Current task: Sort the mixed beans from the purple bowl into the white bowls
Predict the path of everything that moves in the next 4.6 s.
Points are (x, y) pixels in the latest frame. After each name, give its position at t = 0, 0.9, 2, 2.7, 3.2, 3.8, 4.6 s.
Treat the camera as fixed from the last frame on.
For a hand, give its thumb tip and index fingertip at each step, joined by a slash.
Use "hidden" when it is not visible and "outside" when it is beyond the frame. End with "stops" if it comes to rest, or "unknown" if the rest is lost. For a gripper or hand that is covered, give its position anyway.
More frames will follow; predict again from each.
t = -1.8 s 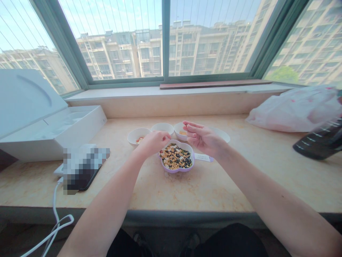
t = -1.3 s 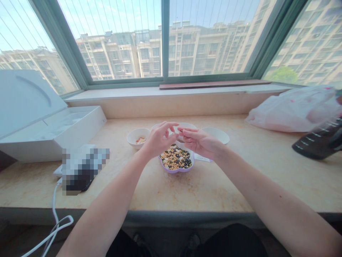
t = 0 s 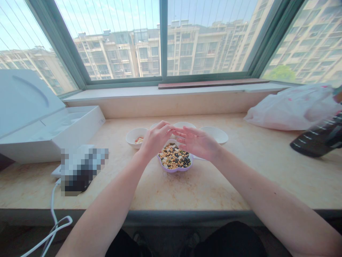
black bean: (173, 133) (159, 131) hidden hidden hidden hidden hidden
small pale bean: hidden hidden hidden hidden (171, 148) (177, 137) (192, 123)
left hand: (172, 131)/(176, 130) (158, 130)/(161, 129) (167, 142)/(168, 145) (169, 142)/(168, 145) (166, 141)/(167, 143) stops
right hand: (181, 128)/(176, 130) (174, 144)/(175, 146) unknown

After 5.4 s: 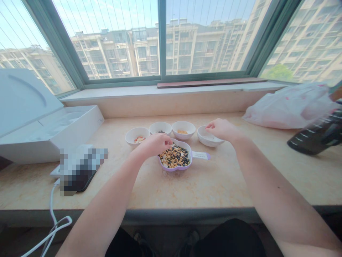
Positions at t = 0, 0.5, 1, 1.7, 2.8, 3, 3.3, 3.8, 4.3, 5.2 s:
yellow soybean: hidden hidden hidden (169, 128) (175, 134) (176, 134) (177, 136) (180, 130) (186, 129) hidden
left hand: (170, 146)/(171, 148) (174, 153)/(179, 154) (175, 151)/(178, 154) (171, 124)/(170, 135) (176, 133)/(172, 133) (176, 137)/(174, 137) (177, 137)/(175, 139) (172, 135)/(174, 131) (171, 142)/(172, 144) (176, 151)/(175, 154)
right hand: (207, 130)/(206, 131) (185, 132)/(185, 136) (179, 137)/(181, 142) (179, 137)/(180, 143) (176, 133)/(180, 142) (176, 131)/(180, 141) (174, 137)/(175, 142) (179, 131)/(179, 132) (185, 130)/(185, 132) (185, 131)/(183, 132)

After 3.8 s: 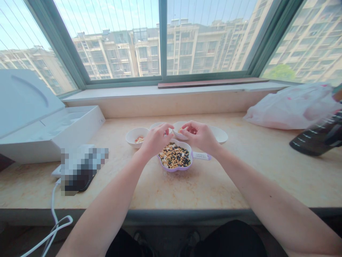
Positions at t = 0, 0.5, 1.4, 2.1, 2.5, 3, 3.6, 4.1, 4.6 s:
pinkish bean: hidden hidden hidden (172, 131) (174, 131) (176, 133) (157, 119) (147, 131) hidden
left hand: (172, 135)/(174, 132) (171, 142)/(173, 144) (177, 151)/(176, 155) (172, 133)/(173, 137) (176, 127)/(175, 137) (179, 129)/(174, 139) (158, 120)/(157, 123) (146, 131)/(145, 133) (144, 139)/(142, 141)
right hand: (179, 132)/(180, 132) (186, 130)/(185, 132) (185, 131)/(184, 132) (183, 133)/(182, 134) (183, 133)/(181, 135) (182, 134)/(180, 136) (181, 134)/(180, 136) (179, 138)/(177, 140) (175, 145)/(173, 147)

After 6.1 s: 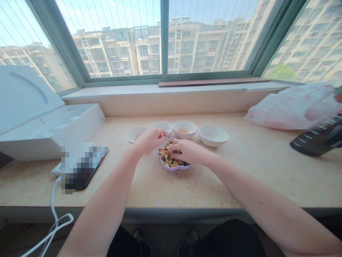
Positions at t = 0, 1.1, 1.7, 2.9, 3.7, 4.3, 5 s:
yellow soybean: hidden (180, 134) (189, 130) (184, 129) hidden hidden hidden
left hand: (165, 139)/(165, 143) (165, 140)/(165, 144) (165, 141)/(165, 143) (166, 142)/(165, 144) (167, 148)/(170, 150) (167, 149)/(171, 151) (170, 150)/(173, 154)
right hand: (171, 157)/(169, 158) (178, 130)/(182, 145) (191, 118)/(193, 133) (182, 129)/(182, 133) (189, 130)/(185, 129) (179, 151)/(176, 152) (179, 153)/(177, 155)

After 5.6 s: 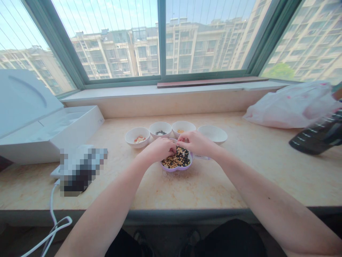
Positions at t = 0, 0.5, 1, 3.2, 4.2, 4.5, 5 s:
pinkish bean: hidden hidden hidden hidden (182, 128) (183, 127) (175, 133)
left hand: (172, 154)/(175, 156) (175, 134)/(178, 130) (174, 132)/(176, 128) (166, 135)/(169, 136) (168, 138)/(170, 141) (170, 136)/(173, 136) (175, 136)/(177, 136)
right hand: (178, 144)/(179, 147) (177, 142)/(180, 147) (177, 143)/(179, 147) (176, 159)/(174, 162) (180, 129)/(180, 127) (181, 129)/(179, 127) (176, 136)/(173, 136)

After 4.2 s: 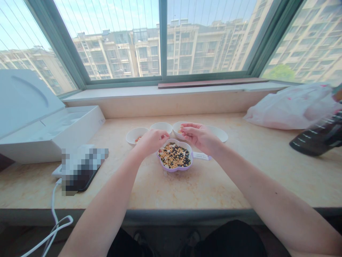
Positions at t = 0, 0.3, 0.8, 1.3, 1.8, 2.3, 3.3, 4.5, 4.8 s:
pinkish bean: (182, 128) (183, 128) (176, 134) (152, 130) hidden hidden hidden hidden hidden
black bean: hidden hidden hidden hidden hidden hidden (191, 124) (177, 134) (179, 135)
left hand: (168, 138)/(170, 141) (171, 136)/(173, 136) (176, 137)/(178, 136) (153, 131)/(154, 133) (141, 133)/(141, 133) (145, 132)/(146, 134) (146, 129)/(155, 128) (171, 134)/(174, 135) (179, 135)/(180, 138)
right hand: (181, 130)/(180, 127) (182, 130)/(180, 127) (176, 136)/(174, 136) (178, 137)/(177, 139) (180, 157)/(178, 157) (179, 159)/(178, 161) (189, 122)/(192, 128) (176, 136)/(179, 137) (175, 137)/(178, 140)

